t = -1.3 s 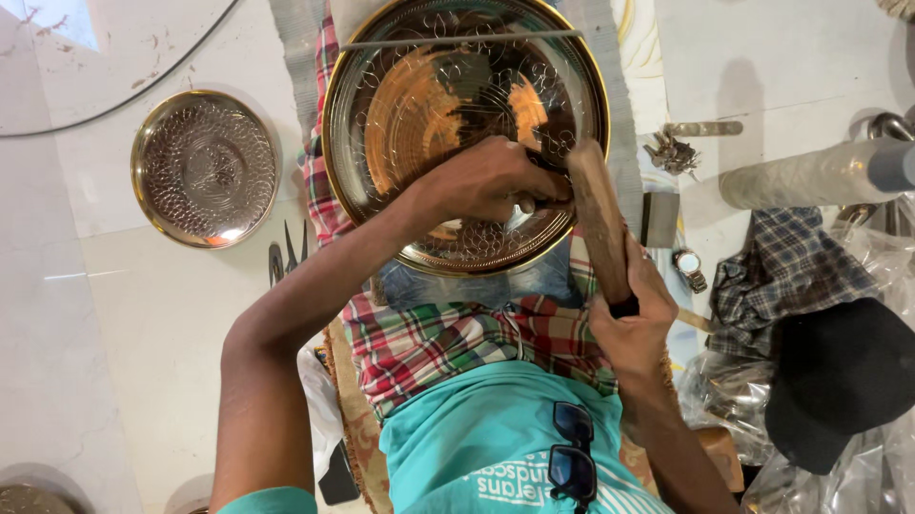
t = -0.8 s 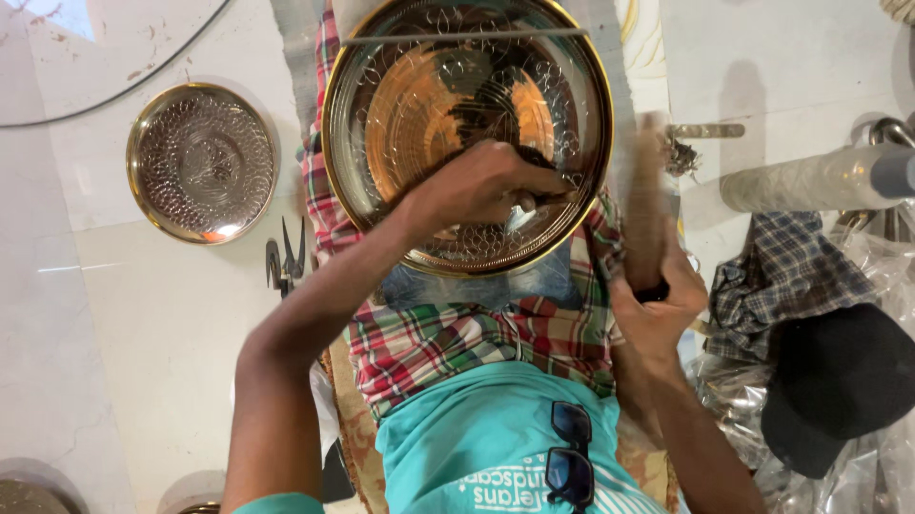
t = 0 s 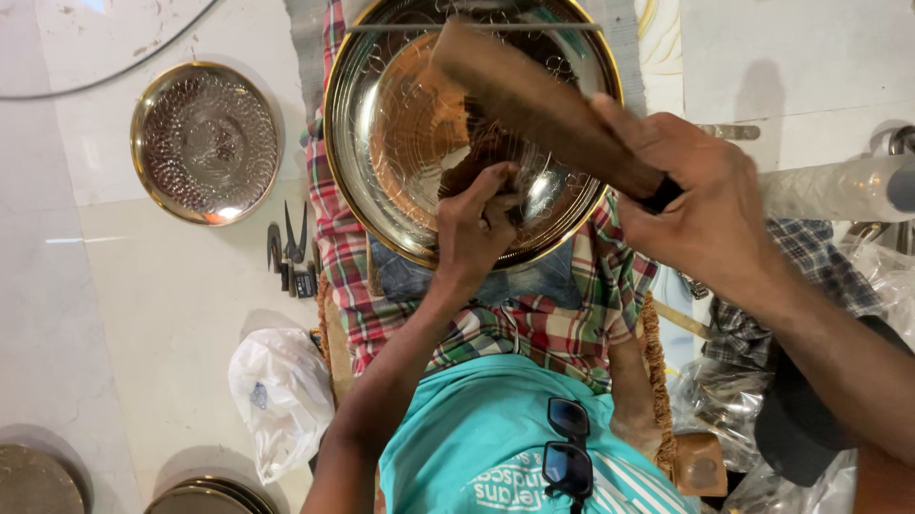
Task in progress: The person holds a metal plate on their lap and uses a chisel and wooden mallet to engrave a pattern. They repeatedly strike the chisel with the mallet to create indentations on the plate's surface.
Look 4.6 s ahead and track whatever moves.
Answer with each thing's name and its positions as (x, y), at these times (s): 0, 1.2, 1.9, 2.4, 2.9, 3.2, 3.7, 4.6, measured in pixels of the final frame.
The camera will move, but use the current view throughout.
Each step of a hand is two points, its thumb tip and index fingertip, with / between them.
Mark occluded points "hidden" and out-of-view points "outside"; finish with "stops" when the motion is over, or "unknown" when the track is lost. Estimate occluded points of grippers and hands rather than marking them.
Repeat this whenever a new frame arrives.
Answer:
wooden mallet: (550, 114) (621, 220) (613, 131) (543, 160) (549, 133) (567, 134) (582, 175) (638, 250)
small metal chisel: (510, 211) (532, 205) (514, 213) (510, 191) (518, 205) (527, 199) (526, 203) (494, 145)
left hand: (496, 189)/(515, 159) (526, 196)/(578, 190) (498, 201)/(524, 170) (501, 191)/(515, 179) (503, 195)/(527, 161) (506, 199)/(543, 163) (515, 208)/(553, 182) (485, 136)/(495, 132)
right hand: (638, 210)/(584, 117) (619, 269)/(655, 227) (648, 220)/(633, 140) (641, 214)/(584, 140) (626, 206)/(591, 133) (625, 214)/(611, 129) (630, 233)/(641, 152) (579, 264)/(611, 240)

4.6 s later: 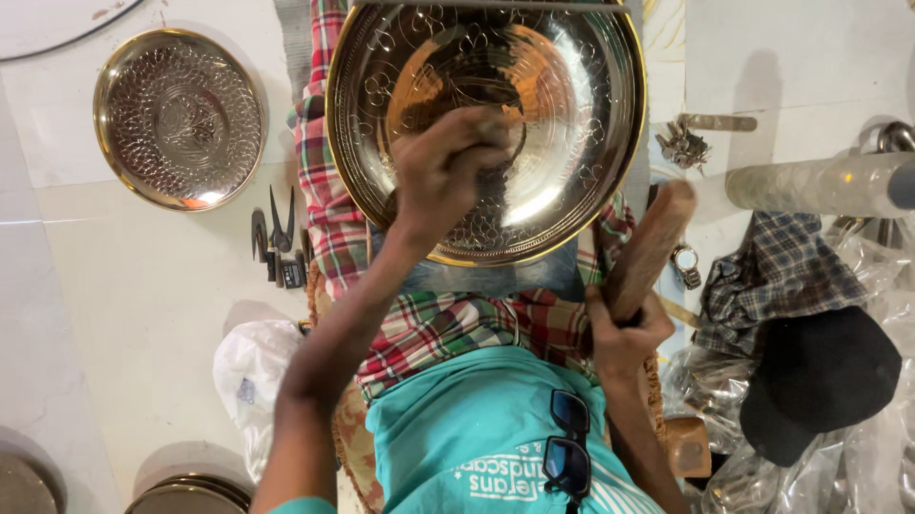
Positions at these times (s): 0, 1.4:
wooden mallet: (646, 253) (602, 215)
small metal chisel: (503, 143) (487, 196)
left hand: (494, 133)/(505, 130) (467, 201)/(494, 173)
right hand: (586, 266)/(618, 242) (564, 262)/(591, 221)

